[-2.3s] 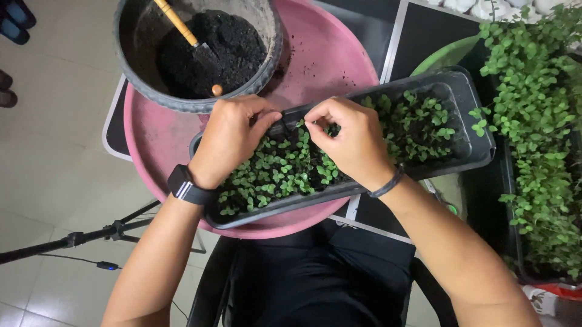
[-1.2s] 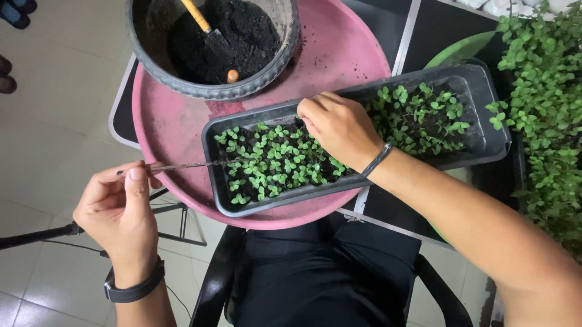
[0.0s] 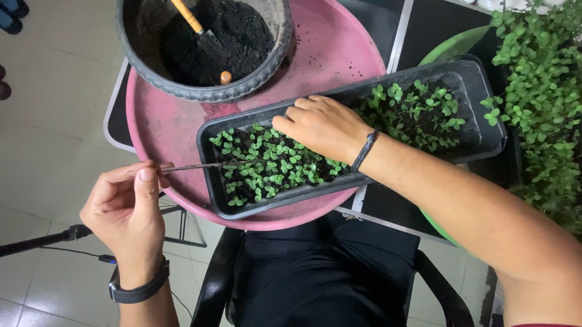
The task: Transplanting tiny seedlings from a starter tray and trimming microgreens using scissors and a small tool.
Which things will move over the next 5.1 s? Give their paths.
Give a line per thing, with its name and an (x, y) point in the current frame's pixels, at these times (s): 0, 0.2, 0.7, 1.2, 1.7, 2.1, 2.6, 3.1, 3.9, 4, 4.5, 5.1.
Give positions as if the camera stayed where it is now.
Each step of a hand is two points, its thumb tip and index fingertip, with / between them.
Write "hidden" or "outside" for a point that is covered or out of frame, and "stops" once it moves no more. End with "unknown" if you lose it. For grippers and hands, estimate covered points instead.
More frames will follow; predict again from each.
thin metal stick tool: (200, 166) (202, 164) (267, 136) (367, 109) (361, 119) (366, 118) (367, 119) (369, 120) (366, 124) (359, 125) (349, 129) (349, 126)
left hand: (148, 166)/(150, 168) (150, 162)/(153, 164) (246, 128)/(246, 131) (266, 145)/(267, 127) (287, 121)/(275, 118) (297, 112)/(287, 109) (295, 108)/(290, 105) (293, 107)/(281, 107) (294, 111)/(281, 121) (293, 112)/(278, 122) (292, 109)/(275, 122) (285, 114)/(275, 119)
right hand: (304, 123)/(295, 127) (316, 124)/(288, 124) (279, 147)/(274, 131) (367, 108)/(376, 99) (370, 116)/(366, 111) (368, 119)/(361, 115) (368, 120)/(363, 117) (367, 121)/(365, 118) (363, 127)/(361, 124) (359, 128)/(355, 127) (344, 132)/(336, 132) (339, 127)/(331, 129)

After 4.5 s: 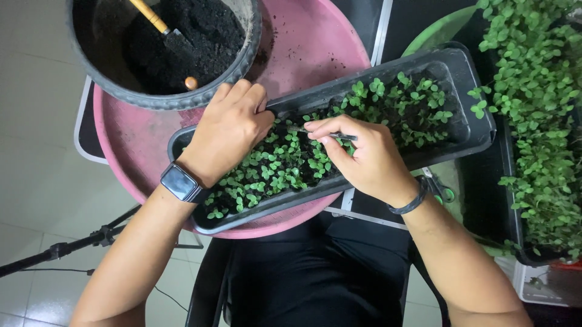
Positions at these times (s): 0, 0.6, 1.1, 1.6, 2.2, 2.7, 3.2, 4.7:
thin metal stick tool: (327, 134) (327, 130) (311, 110) (304, 108) (314, 107) (309, 111) (318, 109) (251, 109)
left hand: (269, 113)/(251, 127) (261, 119)/(251, 125) (152, 160)/(161, 167) (133, 175)/(160, 168) (155, 166)/(170, 172) (159, 166)/(172, 172) (160, 166)/(172, 172) (172, 172)/(180, 190)
right hand: (322, 137)/(314, 137) (317, 132)/(308, 134) (307, 115)/(302, 113) (302, 113)/(297, 109) (311, 107)/(306, 108) (308, 114)/(300, 112) (318, 108)/(315, 105) (250, 119)/(250, 119)

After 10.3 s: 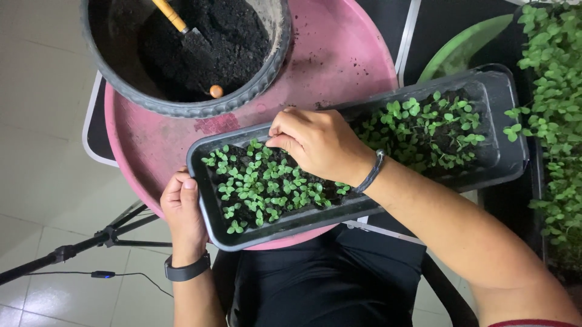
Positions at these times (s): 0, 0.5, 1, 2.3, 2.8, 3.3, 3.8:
right hand: (266, 137)/(279, 137) (272, 132)/(287, 134) (264, 145)/(275, 143) (262, 148)/(271, 144) (262, 146)/(273, 145) (261, 146)/(273, 146) (261, 151)/(267, 150)

